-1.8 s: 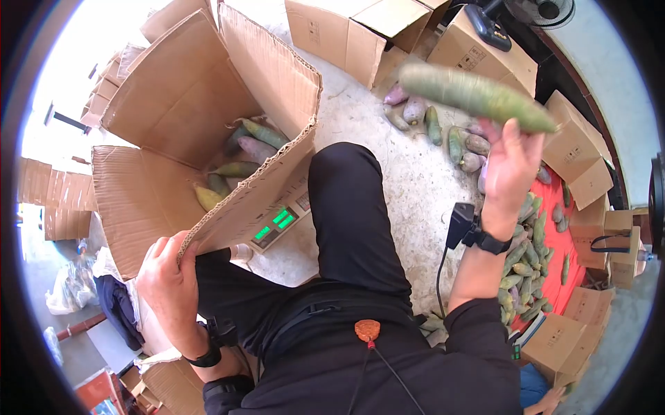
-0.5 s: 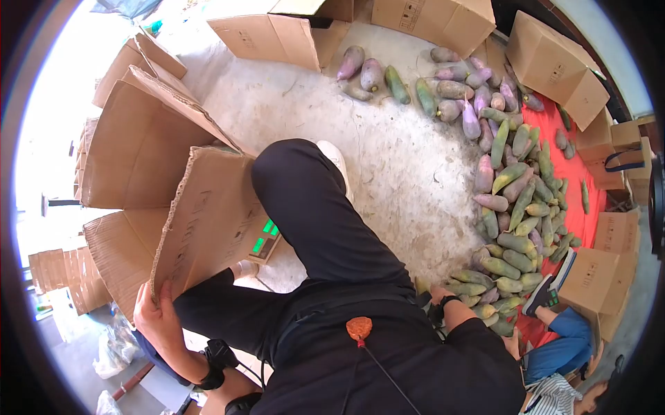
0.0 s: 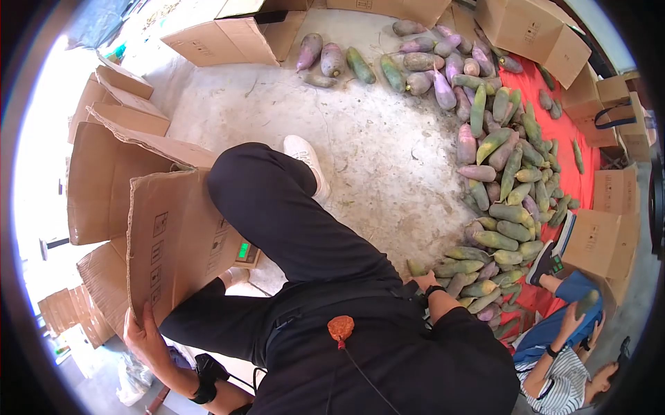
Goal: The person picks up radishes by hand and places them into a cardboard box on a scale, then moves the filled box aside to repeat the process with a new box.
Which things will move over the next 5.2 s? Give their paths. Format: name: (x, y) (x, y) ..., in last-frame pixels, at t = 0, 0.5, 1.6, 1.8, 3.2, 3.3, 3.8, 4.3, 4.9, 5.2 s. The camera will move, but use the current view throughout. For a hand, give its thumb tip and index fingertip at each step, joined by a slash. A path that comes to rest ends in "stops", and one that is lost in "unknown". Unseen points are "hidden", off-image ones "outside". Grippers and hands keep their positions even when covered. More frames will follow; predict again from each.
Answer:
large open cardboard box with radishes: (156, 223) (155, 218) (150, 210) (143, 212) (135, 227) (142, 226) (153, 217) (153, 220) (148, 219) (133, 225)
curved gray-green radish: hidden hidden hidden hidden hidden hidden hidden hidden (416, 250) (405, 224)
pink radish: hidden hidden hidden hidden hidden hidden (484, 219) (453, 214) stops
right hand: (414, 275)/(429, 278) (404, 276)/(406, 268) (389, 272)/(394, 269) (397, 276)/(399, 272) (184, 117)/(178, 97) (263, 130)/(260, 118) (406, 233)/(409, 228) (434, 245)/(437, 240) (407, 248)/(407, 242) (400, 229)/(404, 218)

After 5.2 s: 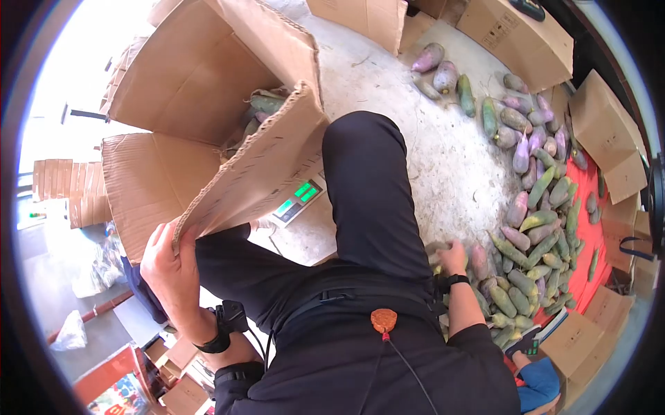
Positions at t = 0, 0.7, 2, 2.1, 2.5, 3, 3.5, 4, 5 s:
large open cardboard box with radishes: (223, 130) (228, 131) (226, 139) (224, 145) (224, 146) (221, 144) (238, 148) (226, 142) (228, 148)
curved gray-green radish: (439, 252) (215, 87) (248, 149) stops
dark green radish: hidden hidden hidden hidden (468, 222) outside (251, 121) stops
bright green radish: (455, 268) (455, 268) (455, 268) (455, 268) (455, 268) (455, 268) (455, 268) (455, 268) (451, 202)
right hand: (438, 255)/(445, 247) (342, 55)/outside (441, 290)/(442, 292) (445, 284)/(442, 285) (462, 238)/(460, 236) (254, 30)/outside (449, 146)/(451, 136) (455, 267)/(457, 269) (447, 207)/(454, 199)

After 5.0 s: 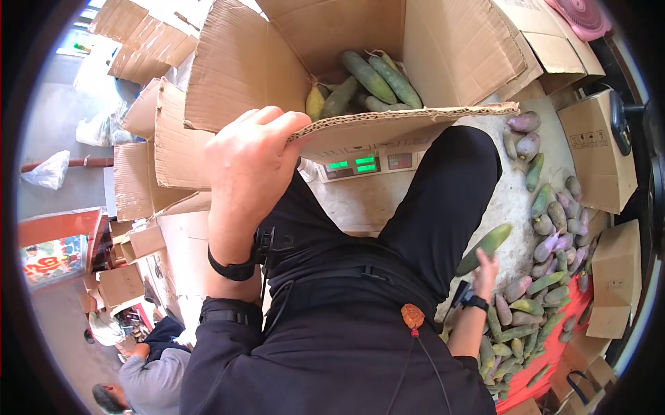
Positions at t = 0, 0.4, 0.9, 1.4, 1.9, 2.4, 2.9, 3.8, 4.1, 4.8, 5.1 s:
large open cardboard box with radishes: (353, 83) (349, 80) (343, 71) (340, 61) (340, 56) (344, 55) (344, 46) stops
empty open cardboard box: (161, 150) (161, 150) (161, 150) (161, 150) (161, 150) (161, 150) (161, 150) (142, 160) (147, 139) (212, 7) (215, 11)
bright green radish: (484, 249) (603, 153) (514, 195) hidden hidden hidden hidden hidden hidden hidden hidden
left hand: (303, 134)/(302, 124) (293, 139)/(297, 127) (286, 140)/(283, 141) (286, 141)/(282, 141) (286, 141)/(278, 144) (281, 142)/(279, 137) (149, 129)/(126, 114) (146, 159)/(149, 165) (136, 118)/(139, 124) (208, 2)/outside (217, 37)/(211, 24)
right hand: (480, 251)/(486, 248) (597, 166)/(610, 147) (505, 208)/(514, 202) (477, 260)/(475, 264) (548, 131)/(546, 117) (490, 47)/(489, 17) (478, 28)/outside (472, 23)/(468, 6) (477, 26)/(470, 8) (481, 27)/(479, 12) (478, 24)/(477, 11)

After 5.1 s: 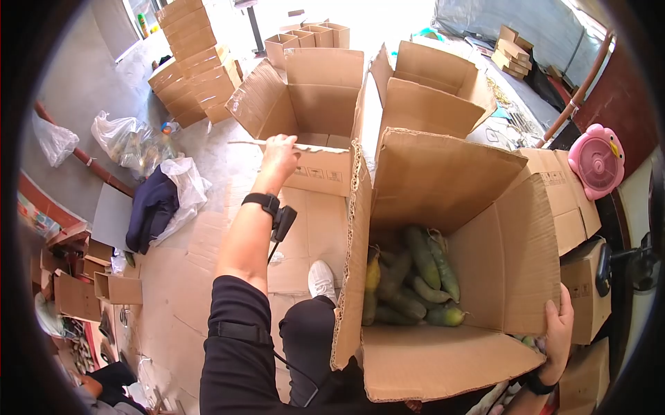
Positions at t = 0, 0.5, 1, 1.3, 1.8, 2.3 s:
large open cardboard box with radishes: (444, 265) (444, 265) (437, 273) (437, 271) (401, 224) (231, 236)
left hand: (298, 157)/(296, 135) (325, 186)/(321, 165) (345, 267)/(328, 264) (347, 259)/(334, 262) (279, 187)/(278, 191) (116, 265)/(124, 265)
right hand: (550, 303)/(552, 281) (551, 302)/(553, 280) (557, 294)/(553, 290) (546, 274)/(545, 280) (541, 202)/(540, 209) (323, 163)/(360, 172)

